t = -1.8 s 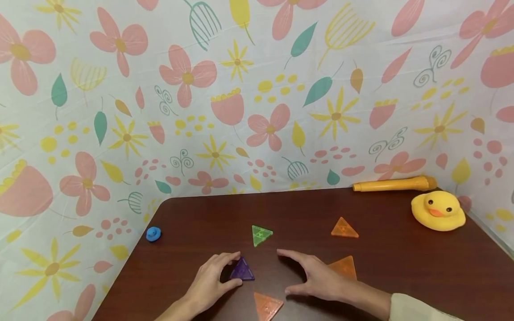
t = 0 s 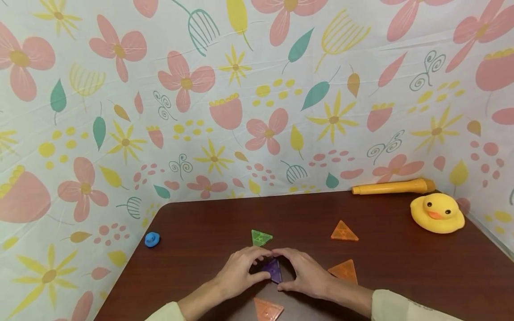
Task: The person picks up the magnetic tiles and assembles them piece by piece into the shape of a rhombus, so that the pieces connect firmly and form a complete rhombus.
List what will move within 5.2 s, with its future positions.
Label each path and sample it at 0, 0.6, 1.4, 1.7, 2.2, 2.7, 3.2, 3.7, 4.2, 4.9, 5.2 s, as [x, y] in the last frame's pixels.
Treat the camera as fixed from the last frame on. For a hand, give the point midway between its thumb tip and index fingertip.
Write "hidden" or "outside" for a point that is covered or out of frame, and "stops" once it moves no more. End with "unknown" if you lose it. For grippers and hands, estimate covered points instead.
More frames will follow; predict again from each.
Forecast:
green triangular magnetic tile: [260, 238] [260, 238] [260, 238] [261, 239] [263, 241] [262, 242] [262, 245] [261, 246] [262, 251] [266, 254] [266, 256]
left hand: [279, 264] [261, 234] [264, 237] [265, 237] [268, 239] [267, 240] [266, 240] [265, 244] [265, 251] [270, 256] [270, 257]

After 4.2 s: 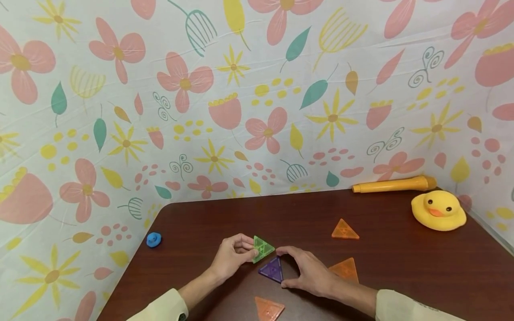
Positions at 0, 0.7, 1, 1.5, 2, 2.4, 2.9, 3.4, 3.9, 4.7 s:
green triangular magnetic tile: [262, 250] [267, 253] [266, 255] [267, 255] stops
left hand: [266, 250] [270, 255] [270, 256] stops

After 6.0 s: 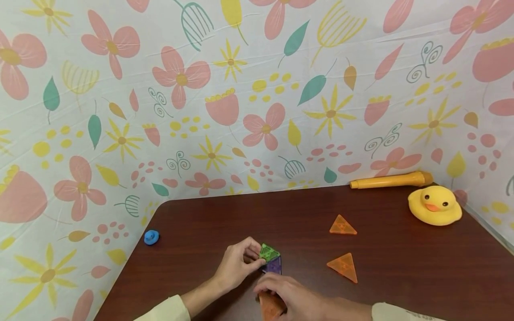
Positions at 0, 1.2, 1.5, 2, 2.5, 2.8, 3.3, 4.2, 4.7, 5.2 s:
orange triangular magnetic tile: [271, 305] [271, 299] [271, 296] [269, 280] [271, 269] stops
right hand: [266, 307] [274, 298] [276, 295] [276, 277] [279, 266] [279, 266] [278, 266] [277, 266] [288, 279] [291, 278]

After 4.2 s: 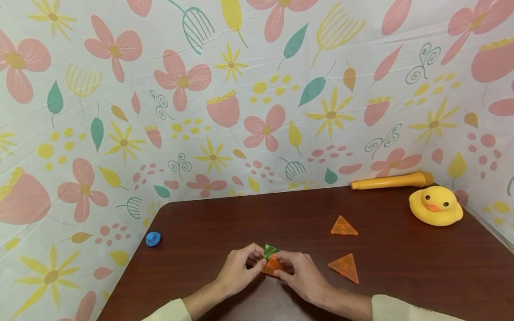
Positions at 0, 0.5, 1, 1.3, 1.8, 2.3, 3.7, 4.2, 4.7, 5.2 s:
right hand: [278, 267] [289, 279] [292, 278] [291, 278] [288, 276] [288, 277] [287, 268] [286, 263] stops

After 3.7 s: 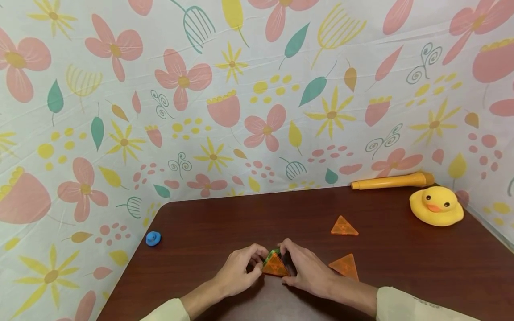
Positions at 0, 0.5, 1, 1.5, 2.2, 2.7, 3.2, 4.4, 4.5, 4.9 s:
left hand: [275, 260] [279, 265] [279, 266] [278, 267] [276, 262] [285, 235] [328, 265] [351, 288] [351, 288] [345, 286]
right hand: [288, 268] [286, 263] [287, 263] [287, 263] [301, 244] [330, 217] [343, 218] [346, 222] stops

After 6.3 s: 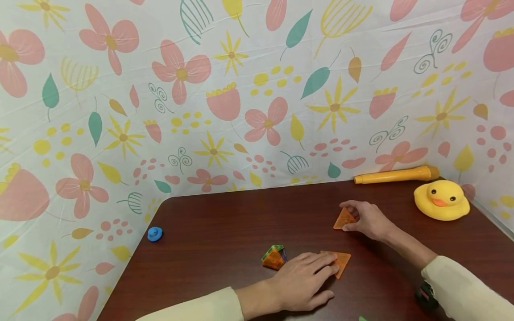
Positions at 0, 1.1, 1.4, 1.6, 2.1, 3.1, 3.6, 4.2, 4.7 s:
orange triangular magnetic tile: [345, 220] [343, 221] [339, 222] [337, 223] [335, 229] [337, 236] [336, 240] stops
right hand: [349, 218] [353, 218] [349, 219] [347, 221] [344, 227] [345, 236] [345, 240] stops

